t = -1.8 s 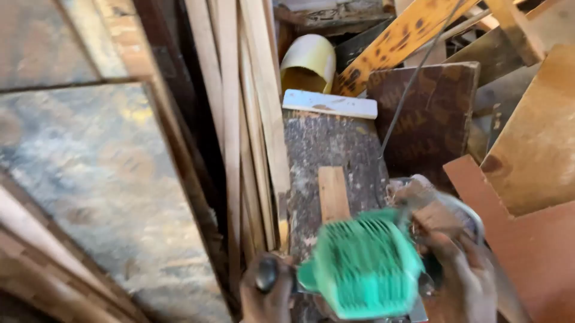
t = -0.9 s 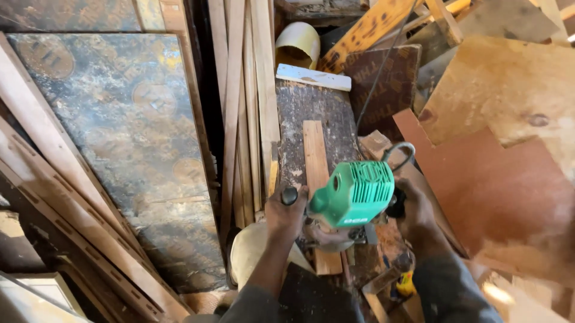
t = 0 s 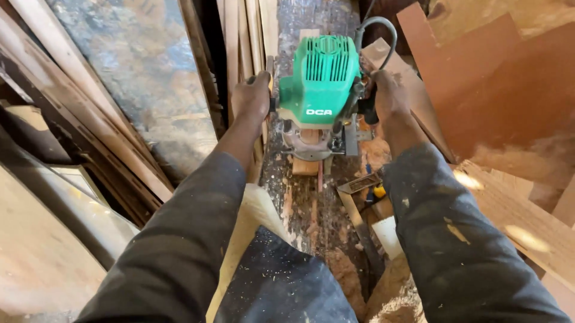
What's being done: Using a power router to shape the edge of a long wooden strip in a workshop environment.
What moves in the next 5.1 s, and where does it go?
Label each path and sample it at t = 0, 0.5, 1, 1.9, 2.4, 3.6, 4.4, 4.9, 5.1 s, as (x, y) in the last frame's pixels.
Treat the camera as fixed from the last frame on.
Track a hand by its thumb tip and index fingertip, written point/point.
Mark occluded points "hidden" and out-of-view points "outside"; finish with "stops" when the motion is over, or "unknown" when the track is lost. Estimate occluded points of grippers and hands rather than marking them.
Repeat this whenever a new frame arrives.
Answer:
left hand: (269, 79)/(269, 95) (259, 83)/(270, 95) (261, 78)/(261, 63) (267, 86)/(271, 83) (267, 85)/(272, 67) (268, 81)/(278, 76) (269, 77)/(281, 72) stops
right hand: (372, 76)/(364, 88) (368, 89)/(361, 99) (373, 81)/(366, 82) (368, 89)/(362, 94) (370, 90)/(365, 90) (369, 84)/(366, 79) (374, 79)/(370, 74) (374, 76)/(371, 75) (372, 77)/(366, 72)

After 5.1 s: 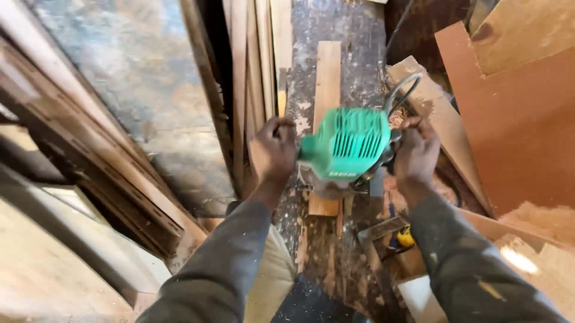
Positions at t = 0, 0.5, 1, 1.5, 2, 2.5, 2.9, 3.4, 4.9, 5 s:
green power router: (349, 148) (345, 145) (352, 140) (348, 142) (347, 135) (348, 135) (350, 135) stops
left hand: (291, 125)/(298, 123) (288, 125)/(295, 125) (287, 121)/(294, 117) (284, 127)/(295, 126) (285, 118)/(297, 116) (284, 117)/(297, 115) (287, 113)/(297, 114) (287, 118)/(295, 120) (269, 102)/(278, 98) (288, 113)/(295, 115)
right hand: (405, 133)/(398, 129) (401, 131)/(393, 127) (414, 125)/(412, 128) (406, 127)/(405, 129) (411, 115)/(408, 120) (408, 121)/(402, 117) (416, 120)/(411, 124) (406, 119)/(407, 121) (423, 107)/(425, 123) (411, 118)/(412, 127)

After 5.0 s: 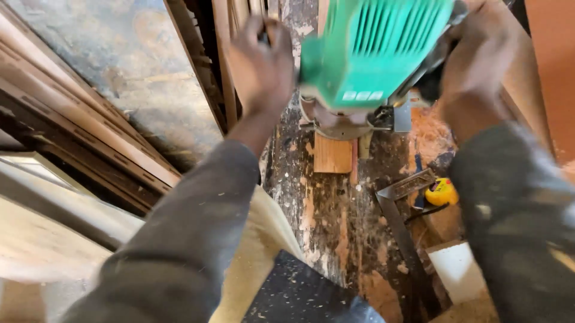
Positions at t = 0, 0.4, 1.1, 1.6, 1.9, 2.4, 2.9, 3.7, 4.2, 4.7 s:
green power router: (370, 58) (368, 53) (366, 59) (368, 55) (363, 70) (373, 50) (370, 52) (369, 65) (364, 64) (381, 56)
left hand: (274, 23)/(285, 28) (272, 21)/(279, 25) (272, 35)/(284, 41) (271, 19)/(283, 25) (271, 35)/(281, 41) (269, 27)/(280, 40) (273, 37)/(281, 45) (280, 47)/(288, 51) (276, 39)/(288, 44) (272, 32)/(288, 40)
right hand: (462, 22)/(463, 35) (471, 20)/(466, 20) (448, 32)/(451, 36) (468, 15)/(468, 16) (455, 32)/(460, 43) (478, 14)/(474, 22) (495, 2)/(457, 38) (451, 41)/(452, 54) (449, 38)/(448, 43) (480, 27)/(481, 30)

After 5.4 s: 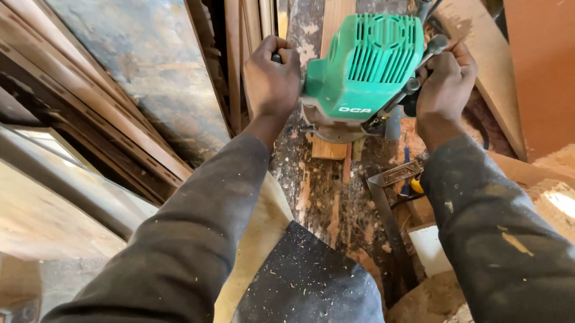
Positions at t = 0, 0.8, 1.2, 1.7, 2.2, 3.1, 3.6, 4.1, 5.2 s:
green power router: (364, 76) (365, 60) (376, 43) (373, 58) (377, 31) outside outside (352, 8) outside
light wooden strip: (330, 148) (330, 148) (330, 148) (330, 148) (330, 148) (339, 88) (334, 85) (328, 81) (328, 81)
left hand: (292, 51)/(295, 59) (290, 36)/(301, 42) (288, 13)/(301, 18) (295, 26)/(304, 27) (289, 2)/(304, 3) outside outside outside outside
right hand: (438, 63)/(433, 62) (437, 41)/(434, 42) (458, 26)/(459, 25) (455, 29)/(452, 40) (473, 5)/(473, 6) (321, 127)/(361, 113) unknown

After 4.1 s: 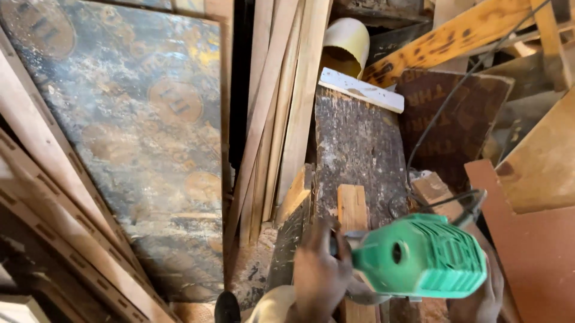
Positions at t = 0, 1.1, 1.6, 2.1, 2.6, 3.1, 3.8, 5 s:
green power router: (411, 260) (398, 174) (393, 181) (390, 180) (391, 180) (392, 179) (388, 179) (385, 185)
left hand: (337, 232)/(340, 230) (337, 158)/(346, 161) (335, 165)/(345, 165) (336, 164)/(345, 167) (333, 164)/(342, 167) (330, 166)/(339, 167) (329, 164)/(336, 166) (329, 161)/(338, 167)
right hand: (461, 268)/(480, 250) (450, 164)/(437, 170) (443, 171)/(435, 179) (436, 172)/(426, 178) (439, 173)/(429, 180) (444, 166)/(431, 182) (438, 167)/(428, 185) (440, 170)/(426, 184)

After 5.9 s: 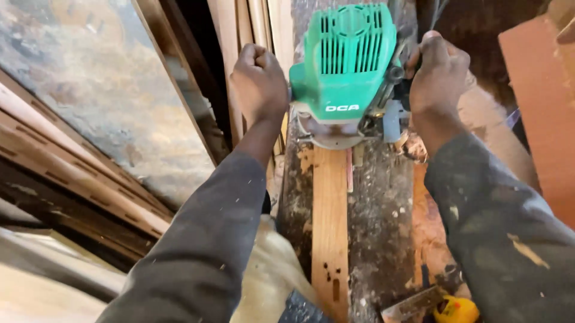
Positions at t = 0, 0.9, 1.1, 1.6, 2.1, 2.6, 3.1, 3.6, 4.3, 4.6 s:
green power router: (346, 74) (343, 64) (346, 67) (347, 64) (351, 66) (347, 60) (348, 68) (354, 53) (341, 60) (345, 52)
left hand: (258, 60)/(268, 68) (253, 55)/(265, 62) (256, 57)/(270, 62) (253, 52)/(266, 60) (262, 56)/(276, 57) (259, 44)/(272, 43) (265, 57)/(279, 61) (258, 38)/(274, 43) (261, 50)/(276, 52) (259, 44)/(273, 48)
right hand: (433, 34)/(413, 68) (432, 28)/(415, 56) (431, 35)/(415, 62) (433, 25)/(414, 60) (431, 37)/(413, 63) (437, 25)/(410, 51) (431, 35)/(408, 66) (442, 19)/(423, 47) (422, 29)/(399, 59) (435, 20)/(406, 52)

